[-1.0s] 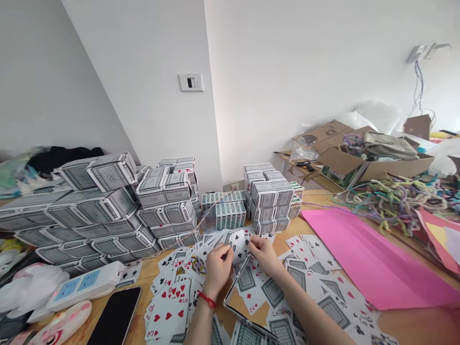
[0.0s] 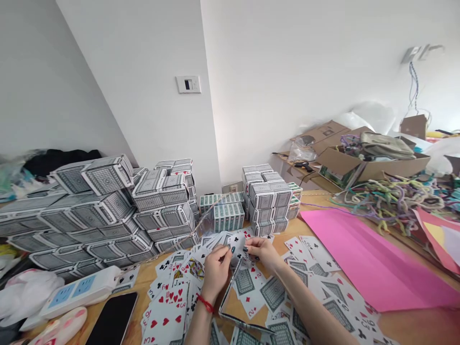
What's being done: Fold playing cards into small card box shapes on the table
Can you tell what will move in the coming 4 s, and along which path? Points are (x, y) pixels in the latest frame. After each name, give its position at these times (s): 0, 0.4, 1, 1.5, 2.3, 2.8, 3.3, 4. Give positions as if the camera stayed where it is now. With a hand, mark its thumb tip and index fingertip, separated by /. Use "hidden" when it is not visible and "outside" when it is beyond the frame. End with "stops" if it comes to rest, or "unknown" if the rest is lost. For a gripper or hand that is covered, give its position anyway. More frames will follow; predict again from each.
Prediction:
black club playing cards folded together: (238, 245) (238, 250) (239, 252) (236, 254) (237, 256) (240, 260) (239, 263) (236, 254)
strip of interlocked folded cards: (220, 311) (218, 318) stops
left hand: (232, 251)/(230, 264) (234, 251)/(231, 261) (235, 250)/(234, 259) (228, 246)/(232, 254) (230, 250)/(234, 240) (231, 251)/(235, 250) (228, 254)/(232, 254) (230, 249)/(231, 238)

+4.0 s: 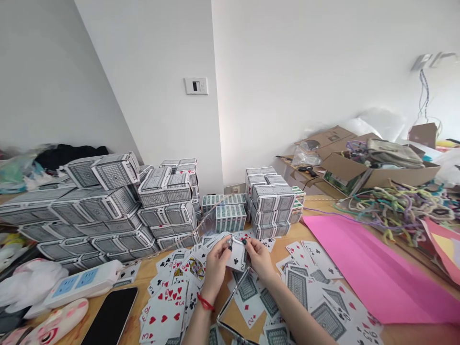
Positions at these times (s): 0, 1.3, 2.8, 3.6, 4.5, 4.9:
strip of interlocked folded cards: (217, 319) (217, 323) (217, 326) (217, 326) (217, 326) (219, 329)
left hand: (231, 250)/(232, 239) (226, 245)/(226, 238) (225, 245)/(228, 241) (227, 251)/(231, 246) (227, 251)/(236, 252) (225, 249)/(231, 251)
right hand: (245, 242)/(244, 250) (244, 245)/(242, 248) (243, 246)/(242, 246) (244, 247)/(242, 246) (240, 248)/(239, 248) (235, 251)/(233, 256)

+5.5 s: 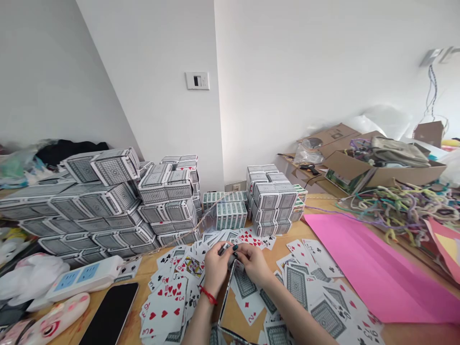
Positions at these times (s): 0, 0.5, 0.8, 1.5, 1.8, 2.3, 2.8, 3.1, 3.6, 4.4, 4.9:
black club playing cards folded together: (230, 251) (229, 255) (228, 248) (235, 246) (239, 249) (241, 250) (244, 250) (245, 246) (237, 246) stops
left hand: (232, 247)/(233, 247) (227, 244)/(231, 246) (220, 240)/(225, 236) (225, 246)/(227, 237) (231, 248)/(235, 238) (232, 250)/(236, 241) (232, 250)/(234, 250) (224, 245)/(222, 244) (237, 258)/(238, 257) (232, 256)/(235, 236) (233, 256)/(235, 236)
right hand: (237, 253)/(234, 259) (236, 251)/(231, 254) (234, 249)/(237, 248) (245, 242)/(241, 245) (245, 242)/(242, 245) (245, 240)/(240, 248) (247, 237)/(237, 246) (249, 234)/(237, 244) (243, 240)/(237, 238) (244, 240)/(241, 233) (241, 244)/(240, 233)

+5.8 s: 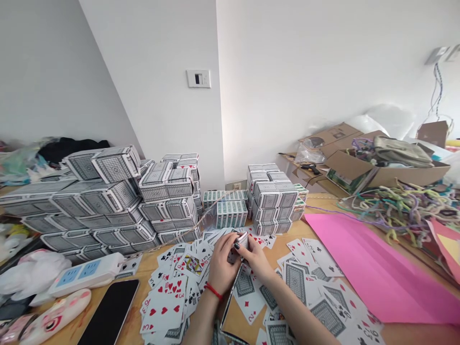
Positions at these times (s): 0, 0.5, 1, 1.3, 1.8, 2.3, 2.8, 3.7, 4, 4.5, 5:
left hand: (235, 255)/(238, 236) (239, 258)/(242, 238) (241, 262)/(241, 239) (241, 262)/(241, 238) (240, 259)/(238, 236) (232, 245)/(237, 240) (237, 252)/(234, 238) (238, 258)/(236, 236) (236, 258)/(235, 236) (235, 259)/(236, 236) (231, 254)/(232, 233)
right hand: (238, 246)/(236, 235) (238, 248)/(239, 238) (240, 246)/(240, 240) (240, 245)/(241, 244) (239, 249)/(239, 242) (236, 257)/(239, 233) (244, 246)/(245, 229) (249, 243)/(243, 230) (245, 241)/(239, 242) (244, 241)/(241, 252) (243, 244)/(238, 244)

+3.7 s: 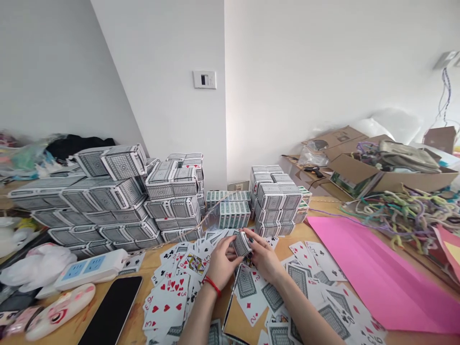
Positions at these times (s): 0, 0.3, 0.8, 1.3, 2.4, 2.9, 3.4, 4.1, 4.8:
black club playing cards folded together: (241, 244) (240, 245) (240, 246) (237, 243) (241, 242) (235, 253) (240, 242) (227, 233) (227, 239)
left hand: (240, 258)/(238, 237) (238, 258)/(238, 236) (237, 259)/(238, 236) (233, 254)/(234, 233) (237, 249)/(235, 235) (229, 243)/(231, 254) (231, 244)/(231, 257) (221, 240)/(223, 241) (221, 241)/(221, 237)
right hand: (252, 243)/(246, 230) (248, 241)/(241, 242) (247, 241)/(244, 252) (245, 244)/(240, 244) (245, 244)/(244, 244) (239, 251)/(240, 253) (244, 242)/(242, 246) (254, 241)/(252, 235) (247, 247)/(249, 237)

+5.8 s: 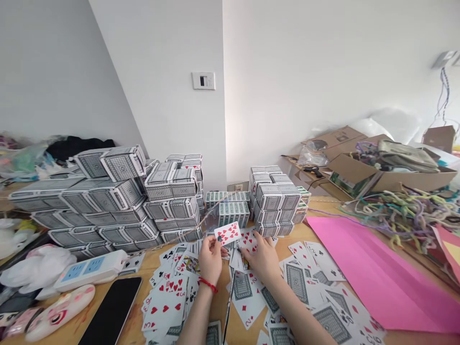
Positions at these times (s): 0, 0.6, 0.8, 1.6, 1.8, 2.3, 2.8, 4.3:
ten of hearts card: (228, 234) (228, 235) (228, 235) (230, 236) (230, 236) (231, 236) (234, 236) (234, 242)
right hand: (246, 247)/(252, 232) (249, 250)/(254, 229) (251, 249)/(254, 229) (252, 243)/(254, 238) (254, 241)/(254, 241) (257, 239)/(256, 243) (259, 237)/(256, 237) (247, 243)/(246, 244)

